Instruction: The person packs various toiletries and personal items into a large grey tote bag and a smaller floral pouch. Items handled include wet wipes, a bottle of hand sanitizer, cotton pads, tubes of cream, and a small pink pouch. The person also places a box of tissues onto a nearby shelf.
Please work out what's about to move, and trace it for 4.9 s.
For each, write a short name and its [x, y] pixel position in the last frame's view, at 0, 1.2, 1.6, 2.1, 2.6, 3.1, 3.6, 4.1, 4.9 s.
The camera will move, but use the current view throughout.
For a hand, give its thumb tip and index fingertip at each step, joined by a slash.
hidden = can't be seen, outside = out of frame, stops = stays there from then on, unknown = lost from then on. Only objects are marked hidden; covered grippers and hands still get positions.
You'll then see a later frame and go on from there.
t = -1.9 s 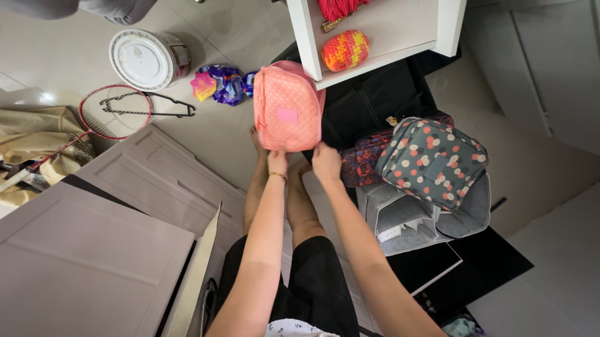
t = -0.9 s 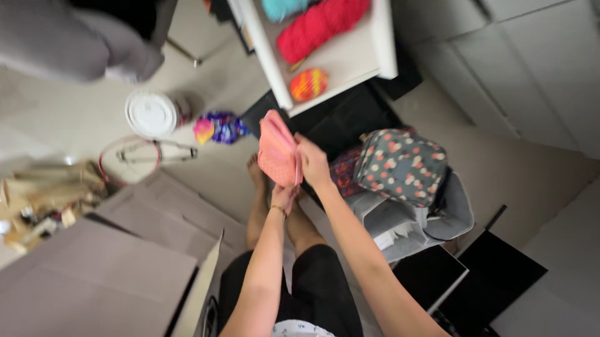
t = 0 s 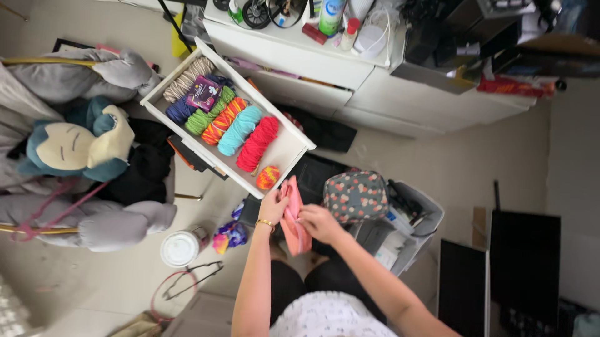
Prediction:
pink polka-dot pouch: [294, 217] [281, 143] [290, 122] [312, 114] [318, 84] [304, 106] [290, 117] [273, 115] [294, 142]
white bottle with red cap: [350, 34] [350, 34] [350, 34] [350, 34] [372, 32] [350, 68] hidden hidden hidden
left hand: [287, 197]/[280, 198] [268, 135]/[261, 134] [279, 110]/[272, 114] [305, 94]/[299, 101] [304, 79]/[307, 76] [296, 100]/[293, 104] [278, 115]/[276, 119] [260, 107]/[257, 110] [287, 130]/[283, 129]
right hand: [302, 223]/[302, 219] [299, 145]/[310, 148] [343, 118]/[344, 124] [368, 76]/[374, 69] [369, 40]/[369, 31] [358, 72]/[366, 60] [339, 95]/[339, 93] [338, 109]/[337, 106] [315, 133]/[311, 117]

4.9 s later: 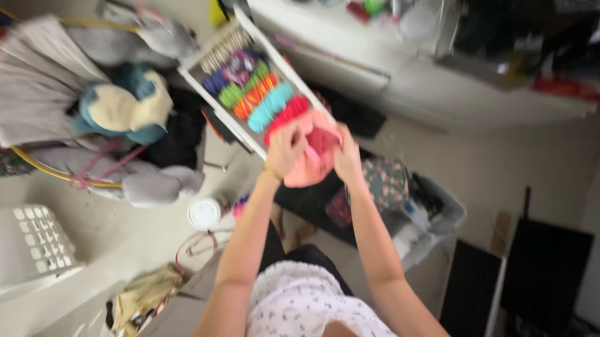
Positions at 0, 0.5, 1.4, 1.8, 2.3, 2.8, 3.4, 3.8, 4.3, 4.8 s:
pink polka-dot pouch: [311, 148] [323, 145] [318, 56] [330, 55] [326, 59] [326, 60] [321, 54] [313, 54] [307, 52] [276, 38]
white and red cream tube: [409, 7] [409, 7] [420, 13] hidden hidden hidden hidden hidden hidden hidden
small pale pink tube: [401, 27] [401, 27] [401, 27] [401, 27] [413, 41] [366, 35] hidden hidden hidden hidden
dark red cosmetic case: [358, 11] [358, 11] [358, 11] [358, 11] [358, 11] [358, 11] [358, 11] [384, 30] [310, 17] hidden
left hand: [305, 136]/[300, 134] [311, 144]/[307, 144] [314, 55]/[305, 62] [316, 58]/[309, 65] [315, 62]/[310, 67] [317, 61]/[308, 67] [312, 57]/[305, 63] [304, 56]/[296, 63] [297, 55]/[294, 61] [268, 45]/[265, 53]
right hand: [336, 139]/[334, 121] [339, 143]/[342, 128] [422, 19]/[424, 18] [359, 45]/[361, 39] [405, 45]/[416, 42] [365, 51]/[365, 49] [378, 39]/[393, 21] [380, 38]/[395, 37] [307, 37]/[318, 13] outside

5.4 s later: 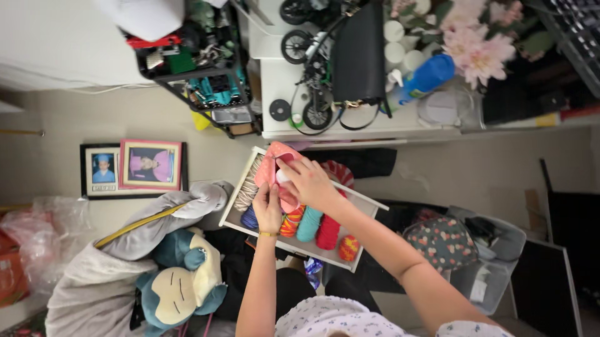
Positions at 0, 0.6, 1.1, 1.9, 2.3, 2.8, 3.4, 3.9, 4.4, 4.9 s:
pink polka-dot pouch: [279, 175] [330, 220] [392, 255] [376, 243] [328, 150] [295, 29] [297, 28] [304, 36] [302, 38] [275, 62]
small white round-capped container: [283, 175] [327, 204] hidden hidden hidden hidden hidden hidden hidden hidden
white glue bottle with blue tip: hidden hidden hidden hidden hidden hidden hidden hidden [348, 130] [395, 207]
left hand: [276, 184]/[277, 193] [301, 207]/[300, 218] [343, 243]/[345, 233] [349, 235]/[339, 238] [299, 153]/[294, 138] [282, 59]/[284, 51] [293, 82]/[273, 62] [331, 122]/[292, 76] [330, 118]/[292, 78] [380, 200]/[377, 173]
right hand: [284, 188]/[279, 163] [313, 243]/[320, 234] [344, 248]/[357, 234] [379, 180]/[379, 173] [362, 130]/[363, 127] [339, 108]/[350, 105] [342, 101]/[349, 99] [341, 102]/[343, 104] [349, 143]/[352, 148] [400, 216]/[402, 222]

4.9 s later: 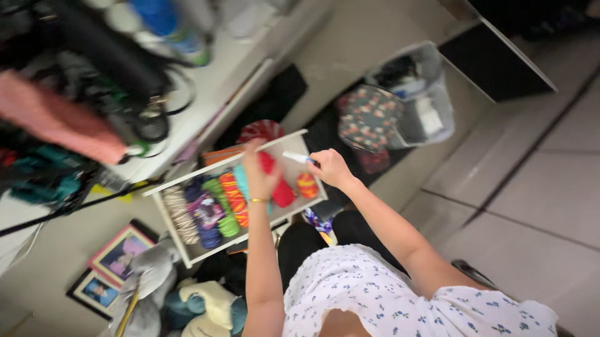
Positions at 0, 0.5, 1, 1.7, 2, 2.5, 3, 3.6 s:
white glue bottle with blue tip: [300, 158] [403, 192] [445, 189] [510, 111] [543, 92] [530, 53] [459, 66] [399, 3]
left hand: [281, 162]/[260, 141] [406, 204]/[400, 195] [454, 198]/[445, 192] [518, 116]/[515, 105] [546, 99]/[541, 87] [537, 59]/[530, 49] [462, 72]/[459, 65] outside
right hand: [308, 163]/[315, 166] [407, 197]/[412, 190] [448, 190]/[446, 185] [519, 101]/[517, 102] [563, 73]/[553, 67] [538, 34]/[524, 41] outside outside

